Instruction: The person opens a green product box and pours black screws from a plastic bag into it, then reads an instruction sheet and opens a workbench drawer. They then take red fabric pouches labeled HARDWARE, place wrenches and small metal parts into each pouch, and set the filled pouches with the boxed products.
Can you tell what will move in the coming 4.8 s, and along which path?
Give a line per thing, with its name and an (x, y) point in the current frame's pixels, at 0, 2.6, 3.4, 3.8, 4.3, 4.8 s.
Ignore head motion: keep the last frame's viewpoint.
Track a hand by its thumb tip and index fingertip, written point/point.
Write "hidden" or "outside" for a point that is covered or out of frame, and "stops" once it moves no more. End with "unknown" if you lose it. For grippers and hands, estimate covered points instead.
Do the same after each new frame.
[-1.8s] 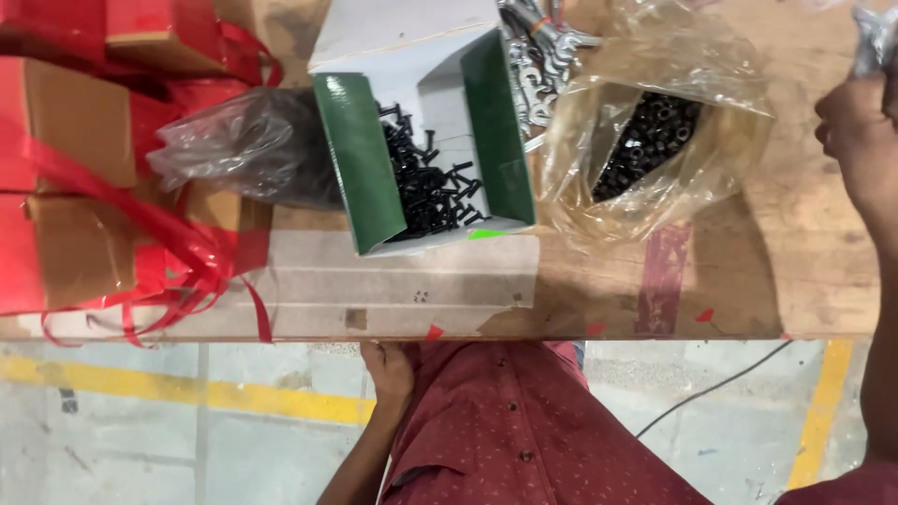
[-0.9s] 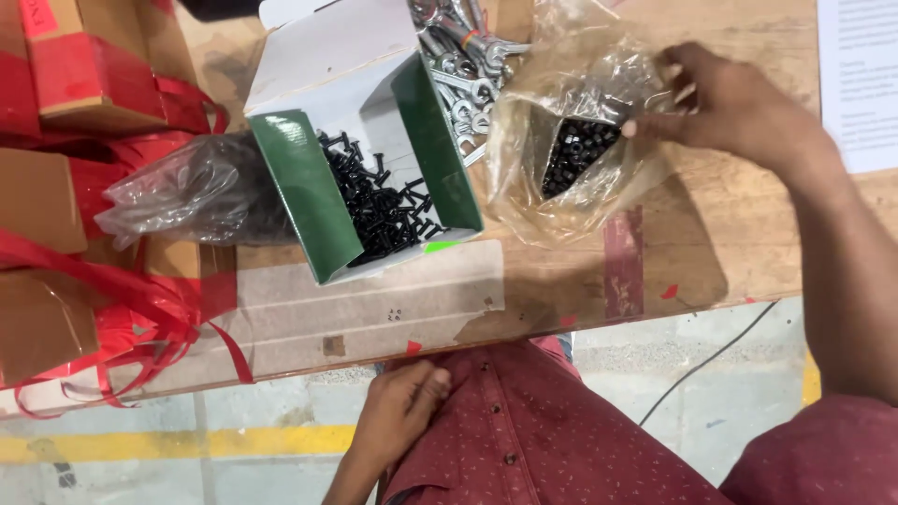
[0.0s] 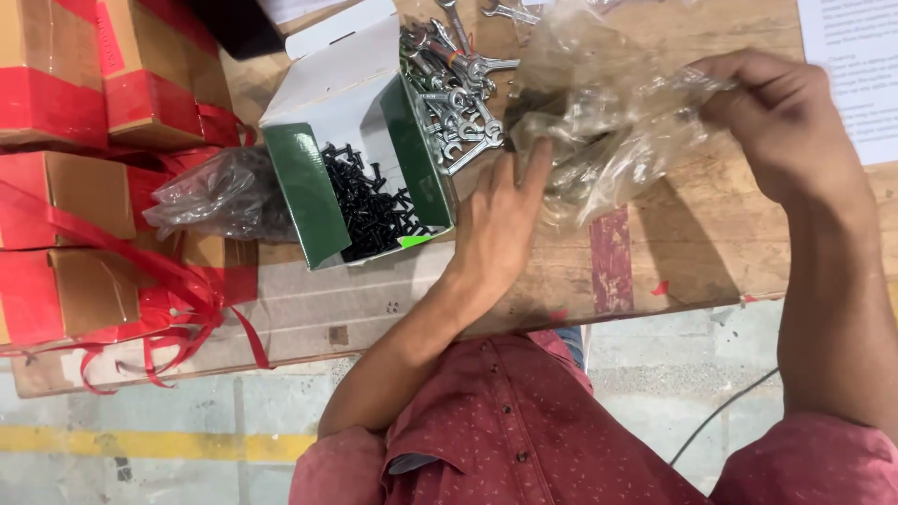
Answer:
clear plastic bag of black nuts: (606, 123) outside outside outside outside outside
Swoon printed instruction sheet: (856, 70) (856, 70) (862, 91) (877, 91) (893, 102) outside
left hand: (516, 209)/(546, 137) (853, 36)/outside (840, 29)/outside (838, 42)/outside outside outside
right hand: (704, 110)/(694, 85) outside outside outside outside outside

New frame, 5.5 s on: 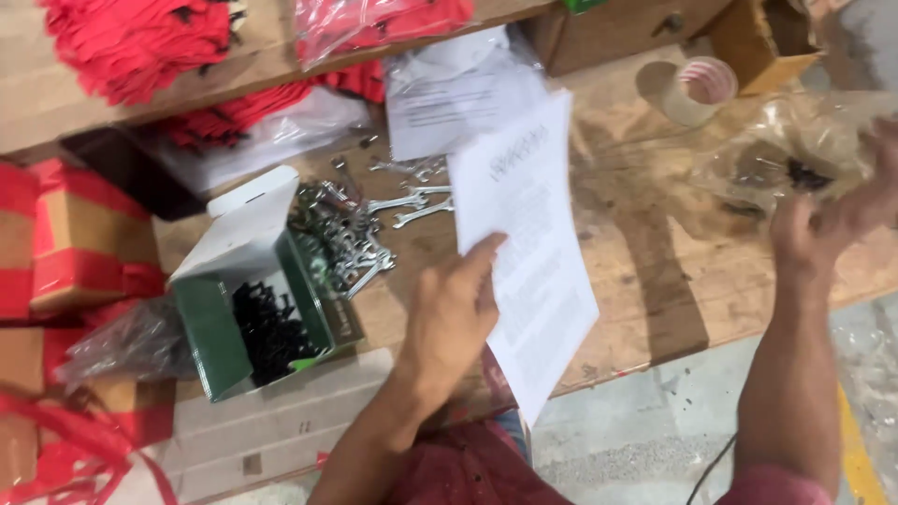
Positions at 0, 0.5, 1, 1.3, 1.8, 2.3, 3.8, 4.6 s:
Swoon printed instruction sheet: (526, 252) (462, 300) (463, 295) (531, 372) (641, 429) (635, 428) (496, 465) (529, 466)
roll of clear tape: (699, 91) outside hidden hidden hidden hidden hidden hidden
wooden drawer: hidden hidden hidden hidden hidden (452, 387) (512, 402) (507, 405)
left hand: (487, 286)/(501, 233) (413, 325)/(423, 292) (402, 321)/(406, 304) (436, 404)/(435, 365) (363, 435)/(377, 427) (316, 478)/(311, 474) outside outside
right hand: (792, 188)/(846, 127) (730, 26)/(726, 13) (575, 109)/(569, 76) (578, 355)/(567, 325) (643, 436)/(634, 422) (645, 474)/(633, 454) outside/(503, 503) outside/(497, 489)

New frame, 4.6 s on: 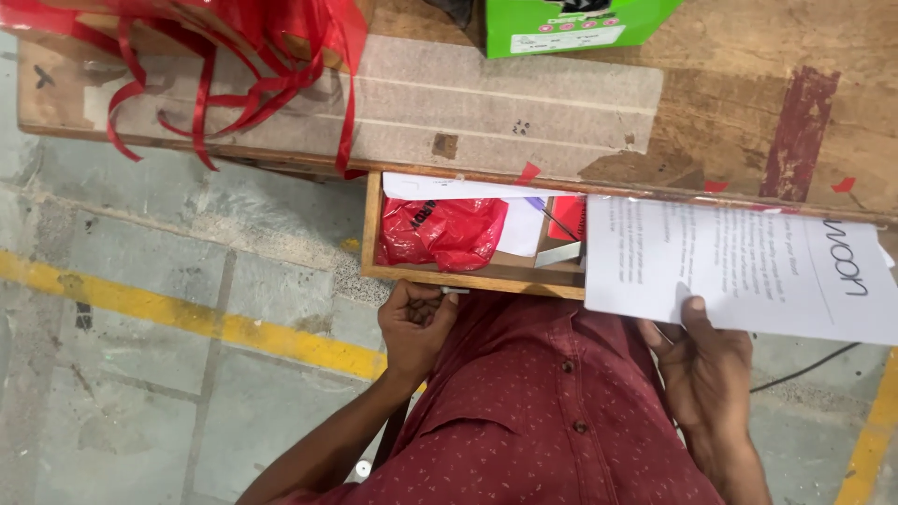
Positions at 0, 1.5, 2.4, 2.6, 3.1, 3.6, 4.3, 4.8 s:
Swoon printed instruction sheet: (737, 269) (698, 292) (691, 274) (685, 267) (695, 279) (703, 286) (691, 328) (691, 328)
wooden drawer: (631, 252) (613, 279) stops
handwritten paper note: hidden hidden hidden hidden hidden (522, 370) (615, 294) (665, 234)
left hand: (452, 296)/(436, 299) (533, 265)/(550, 213) (467, 376)/(470, 375) (454, 393)/(454, 390) (458, 450)/(453, 437) (474, 374)/(453, 380) (569, 285)/(543, 257) (580, 315)/(594, 271)
right hand: (704, 299)/(695, 274) (710, 366)/(717, 389) (713, 310)/(695, 308) (714, 310)/(696, 303) (729, 343)/(727, 331) (699, 315)/(685, 303) (645, 328)/(678, 290) (713, 212)/(717, 228)

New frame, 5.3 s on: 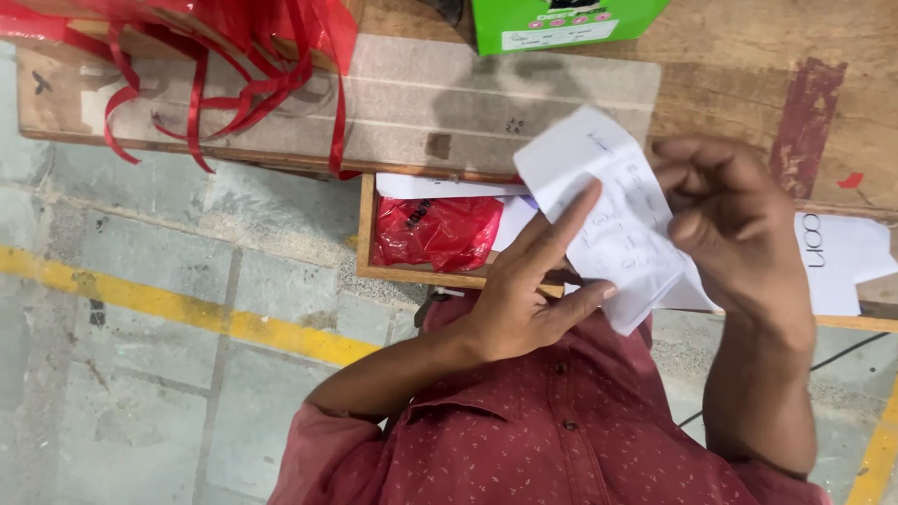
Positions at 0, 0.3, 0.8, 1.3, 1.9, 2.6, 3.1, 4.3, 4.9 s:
handwritten paper note: (606, 217) (582, 202) (579, 201) (574, 206) (575, 207) (577, 209) (575, 210) (580, 215) (581, 216)
left hand: (611, 294)/(596, 202) (606, 276)/(562, 180) (579, 249)/(537, 169) (571, 248)/(526, 176) (567, 245)/(525, 174) (566, 246)/(522, 177) (560, 235)/(524, 180) (562, 238)/(533, 186) (566, 242)/(544, 193)
right hand: (657, 196)/(661, 156) (644, 238)/(649, 215) (679, 226)/(701, 180) (696, 207)/(726, 176) (701, 208)/(725, 185) (694, 213)/(720, 184) (690, 221)/(714, 192) (692, 224)/(716, 192) (689, 228)/(711, 184)

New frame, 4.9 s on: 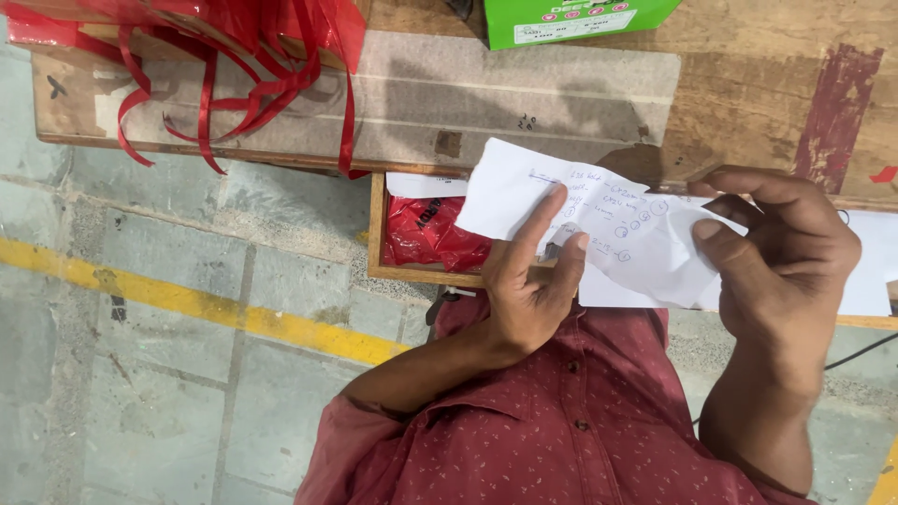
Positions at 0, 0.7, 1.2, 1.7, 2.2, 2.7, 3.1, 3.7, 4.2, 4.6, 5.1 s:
green box of black screws: (578, 22) (578, 22) (578, 22) (578, 22) (578, 22) outside outside outside outside outside outside
handwritten paper note: (592, 217) (590, 250) (630, 293) hidden hidden hidden (490, 328) hidden hidden hidden hidden
left hand: (576, 244)/(554, 194) (593, 270)/(538, 183) (582, 299)/(600, 266) (434, 397)/(449, 376) (501, 60)/outside outside (487, 39)/outside outside outside outside (819, 19)/outside
right hand: (704, 229)/(728, 185) (617, 245)/(624, 208) (647, 310)/(637, 274) (561, 457)/(560, 434) (508, 433)/(474, 409) outside outside outside outside outside outside

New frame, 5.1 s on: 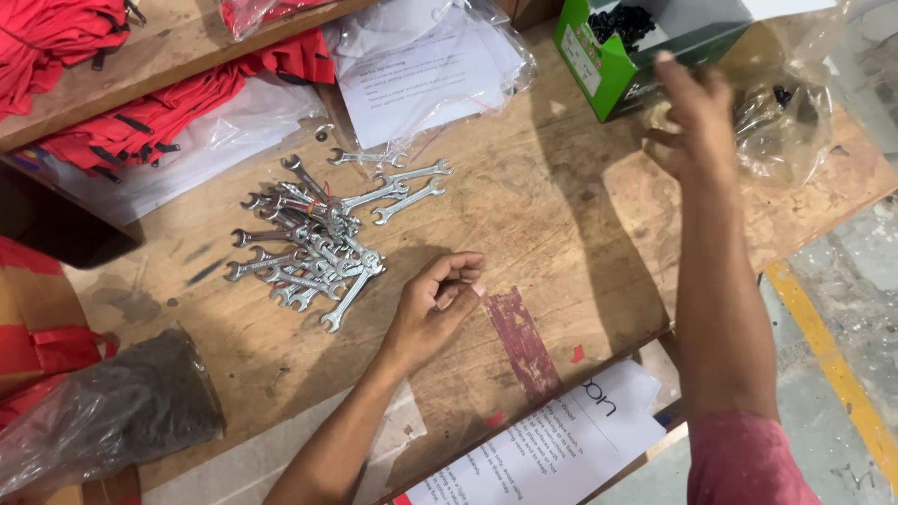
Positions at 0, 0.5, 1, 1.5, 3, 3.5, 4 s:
green box of black screws: (648, 45) (655, 40) (653, 36) (657, 40) (629, 22) stops
left hand: (482, 291)/(481, 261) (479, 295)/(480, 270) (481, 298)/(483, 272) (482, 296)/(484, 273) (467, 289)/(470, 270) (464, 281)/(468, 266) (487, 288)/(493, 268)
right hand: (675, 57)/(712, 69) outside (746, 49)/(733, 15) (627, 73)/(666, 6) outside unknown

